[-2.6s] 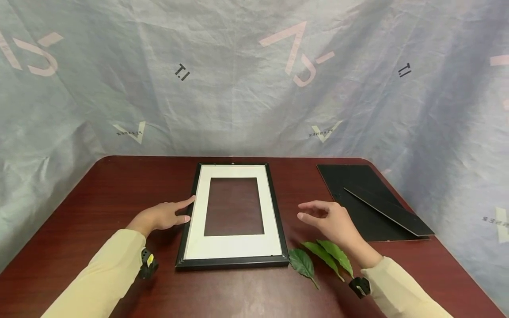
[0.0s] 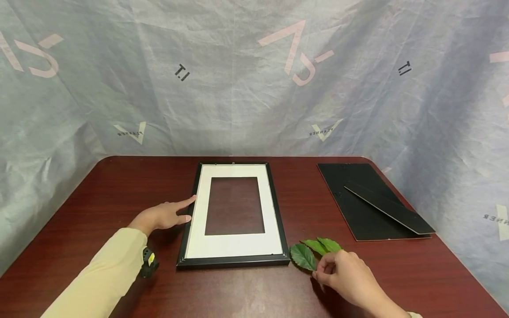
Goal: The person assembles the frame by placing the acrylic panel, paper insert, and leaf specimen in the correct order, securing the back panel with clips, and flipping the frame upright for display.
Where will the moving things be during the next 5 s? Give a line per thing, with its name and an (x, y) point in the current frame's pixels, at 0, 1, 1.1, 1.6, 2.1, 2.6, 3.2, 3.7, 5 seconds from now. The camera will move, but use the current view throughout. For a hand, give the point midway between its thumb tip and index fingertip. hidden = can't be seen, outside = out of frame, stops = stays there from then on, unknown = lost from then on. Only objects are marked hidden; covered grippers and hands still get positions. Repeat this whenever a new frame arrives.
small dark green leaf: (303, 257) (284, 215) (281, 212) (260, 197) (244, 195) (241, 189) (235, 188) (223, 193) (224, 199)
right hand: (320, 277) (300, 234) (297, 232) (275, 214) (260, 207) (258, 203) (250, 199) (236, 201) (236, 214)

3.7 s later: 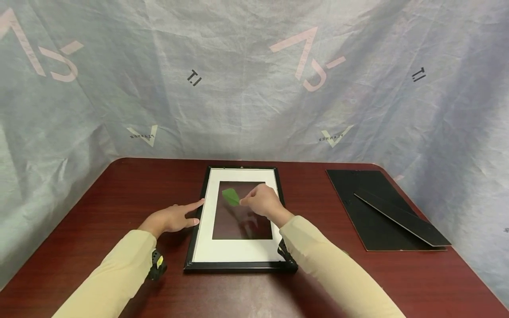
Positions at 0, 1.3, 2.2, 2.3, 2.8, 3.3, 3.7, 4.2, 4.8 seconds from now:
right hand: (245, 205) (243, 218) (240, 209) (240, 208) (238, 201) (248, 192) (268, 193) (292, 198) (321, 213)

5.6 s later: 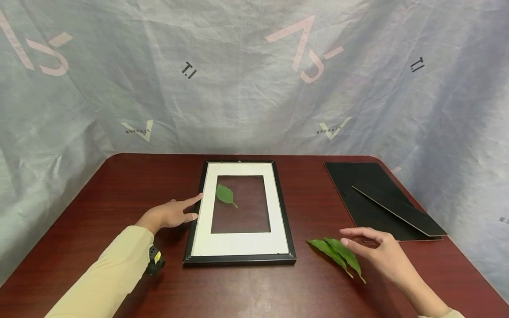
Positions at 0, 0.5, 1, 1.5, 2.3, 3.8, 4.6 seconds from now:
light green pointed leaf: (327, 251) (327, 251) (327, 251) (327, 251) (326, 252) (317, 235) (301, 212)
right hand: (344, 236) (350, 255) (351, 267) (349, 273) (350, 274) (342, 253) (324, 228)

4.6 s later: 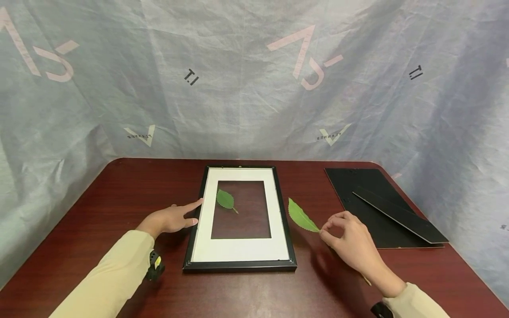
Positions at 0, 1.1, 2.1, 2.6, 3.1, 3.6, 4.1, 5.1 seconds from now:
light green pointed leaf: (301, 217) (271, 196) (251, 191) (247, 192) stops
right hand: (325, 234) (293, 210) (270, 202) (266, 201) (264, 206) (263, 207) (261, 208) (266, 188)

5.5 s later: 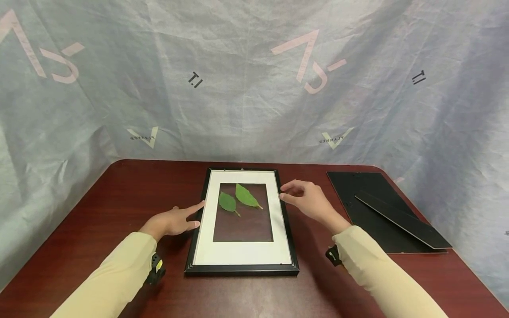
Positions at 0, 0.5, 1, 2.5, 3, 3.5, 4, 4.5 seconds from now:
right hand: (284, 194) (304, 205) (322, 218) (370, 265) (368, 281) (368, 282) (370, 279) (373, 273)

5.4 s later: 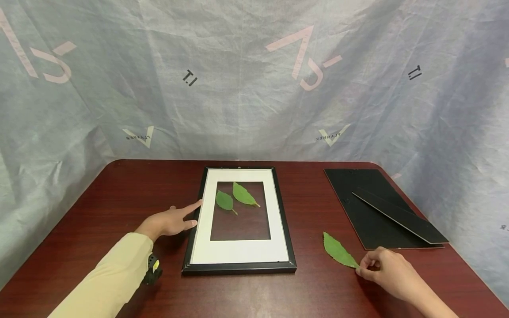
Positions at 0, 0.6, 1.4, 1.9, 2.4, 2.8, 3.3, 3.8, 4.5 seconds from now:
large green serrated leaf: (338, 251) (335, 254) (326, 240) (305, 223) (285, 217) (270, 214) (256, 213) (251, 212) (247, 215)
right hand: (362, 270) (362, 270) (352, 258) (328, 241) (307, 233) (293, 228) (277, 226) (271, 224) (265, 228)

